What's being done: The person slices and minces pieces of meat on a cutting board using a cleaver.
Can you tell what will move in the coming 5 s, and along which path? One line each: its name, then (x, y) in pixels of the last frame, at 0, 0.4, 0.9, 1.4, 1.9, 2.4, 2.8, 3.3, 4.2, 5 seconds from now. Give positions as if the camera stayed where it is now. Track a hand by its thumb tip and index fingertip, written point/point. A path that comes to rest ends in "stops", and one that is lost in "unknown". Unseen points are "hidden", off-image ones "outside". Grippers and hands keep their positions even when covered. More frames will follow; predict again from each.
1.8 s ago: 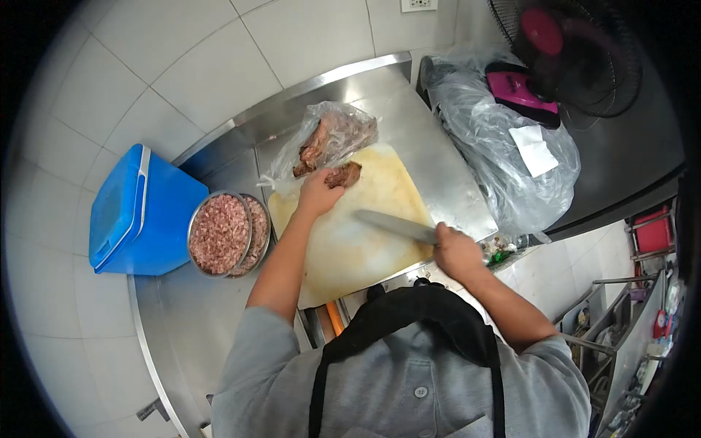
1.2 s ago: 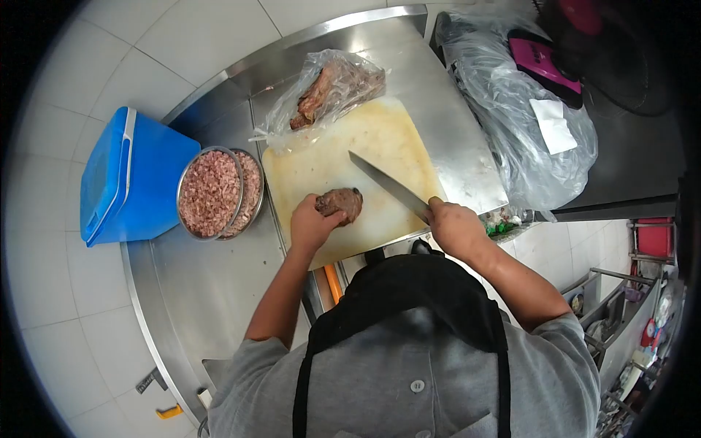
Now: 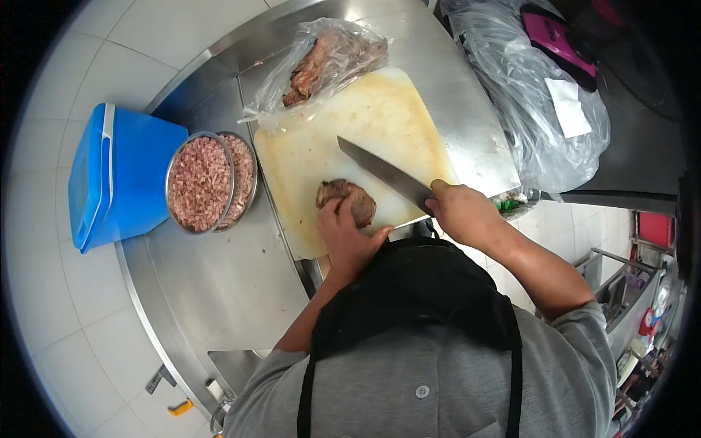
large kitchen knife: (394, 177) (414, 163) (377, 185) (358, 188) (325, 175) (329, 157) (372, 194) (434, 137) (540, 284) (558, 265)
chunk of browned meat: (346, 201) (311, 170) (329, 184) (328, 181) (323, 188) (342, 191) (339, 197) (334, 188) stops
small meat trimmings: hidden (365, 163) (365, 163) (365, 163) (365, 163) (345, 145) (357, 153) (357, 153) (544, 209) hidden
left hand: (368, 217)/(352, 202) (315, 177)/(305, 164) (326, 197)/(318, 188) (330, 191)/(322, 183) (331, 187)/(321, 181) (341, 205)/(328, 189) (341, 207)/(324, 197) (345, 156)/(311, 128) (545, 208)/(553, 207) (542, 138)/(541, 134)
right hand: (433, 202)/(443, 199) (450, 192)/(458, 190) (435, 216)/(435, 206) (414, 213)/(410, 204) (366, 194)/(364, 186) (371, 173)/(369, 169) (414, 212)/(412, 206) (462, 172)/(469, 171) (528, 303)/(524, 305) (550, 285)/(546, 286)

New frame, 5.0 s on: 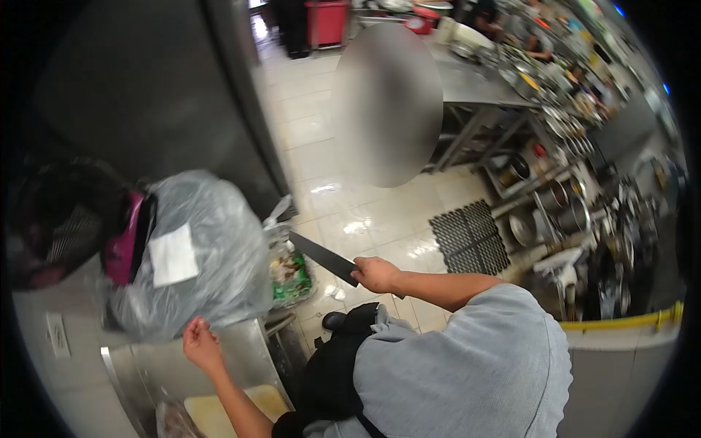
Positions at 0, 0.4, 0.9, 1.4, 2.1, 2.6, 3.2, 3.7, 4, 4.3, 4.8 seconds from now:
large kitchen knife: (331, 261) (245, 277) (240, 311) (232, 408) (248, 433) (253, 415) (253, 414) (255, 413) (264, 434) outside outside
left hand: (201, 322)/(199, 319) (233, 352)/(221, 343) outside outside outside outside outside outside outside outside outside
right hand: (353, 274)/(358, 270) (277, 287)/(288, 282) (269, 315)/(276, 312) (252, 401)/(257, 390) (265, 427)/(265, 415) (269, 408)/(272, 398) (269, 405)/(272, 395) (270, 404)/(273, 393) (276, 422)/(275, 412) (281, 425)/(278, 420) (272, 435)/(268, 433)

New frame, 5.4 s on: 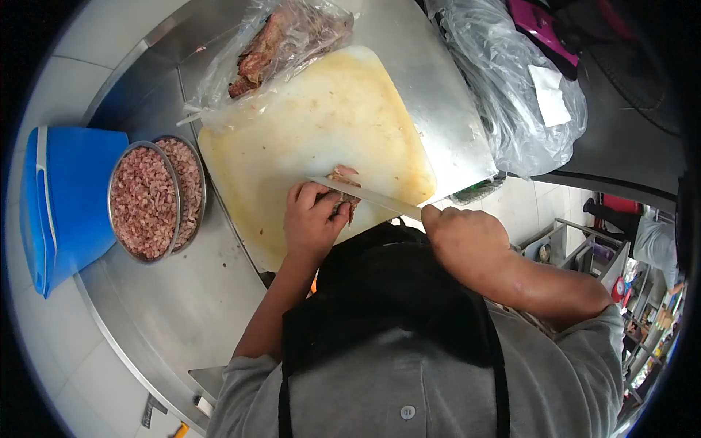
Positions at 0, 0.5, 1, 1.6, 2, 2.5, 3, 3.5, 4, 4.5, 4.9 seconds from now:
large kitchen knife: (378, 199) (368, 194) (366, 191) (363, 200) (324, 185) (361, 199) (315, 189) (349, 191) (317, 193) (352, 208) (340, 199)
chunk of browned meat: (341, 197) (339, 200) (341, 200) (338, 205) (333, 206) (330, 203) (328, 204) (328, 202) (328, 208) (331, 204) (324, 200)
left hand: (342, 207)/(338, 194) (344, 208)/(339, 197) (341, 207)/(338, 198) (338, 206)/(337, 198) (334, 207)/(334, 198) (331, 205)/(329, 200) (329, 201)/(325, 194) (329, 209)/(326, 198) (327, 208)/(325, 199) (328, 209)/(324, 202) (321, 207)/(316, 201)
right hand: (446, 233)/(442, 224) (440, 224)/(434, 214) (422, 218)/(415, 206) (427, 228)/(423, 219) (381, 202)/(374, 189) (419, 221)/(415, 212) (373, 199)/(368, 192) (415, 212)/(410, 206) (373, 210)/(373, 203) (420, 236)/(417, 227) (389, 217)/(387, 208)

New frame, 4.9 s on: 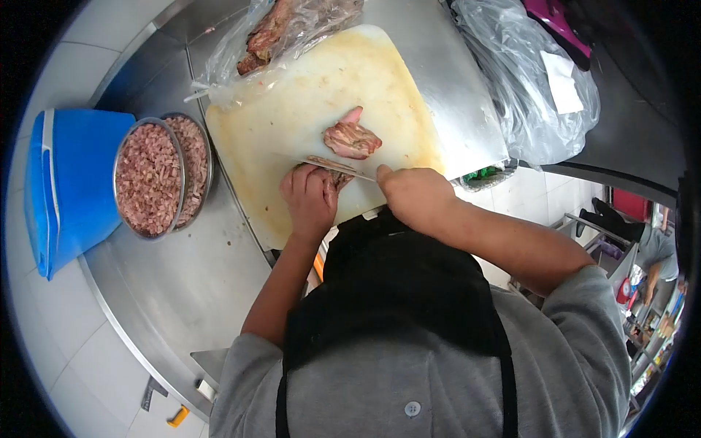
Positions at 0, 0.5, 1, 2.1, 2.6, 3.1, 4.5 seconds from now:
large kitchen knife: (348, 173) (337, 164) (370, 158) (385, 173) (356, 164) (350, 162) (331, 159)
chunk of browned meat: (332, 175) (336, 178) (349, 179) (348, 177) (350, 176) (352, 177) (342, 180)
left hand: (328, 182)/(324, 176) (329, 187)/(325, 179) (334, 177)/(332, 168) (332, 176)/(331, 167) (334, 176)/(331, 167) (333, 173)/(331, 163) (324, 175)/(322, 168)
right hand: (398, 193)/(396, 184) (391, 185)/(388, 177) (432, 191)/(428, 182) (443, 207)/(438, 197) (413, 193)/(410, 189) (402, 192)/(400, 184) (386, 191)/(380, 181)

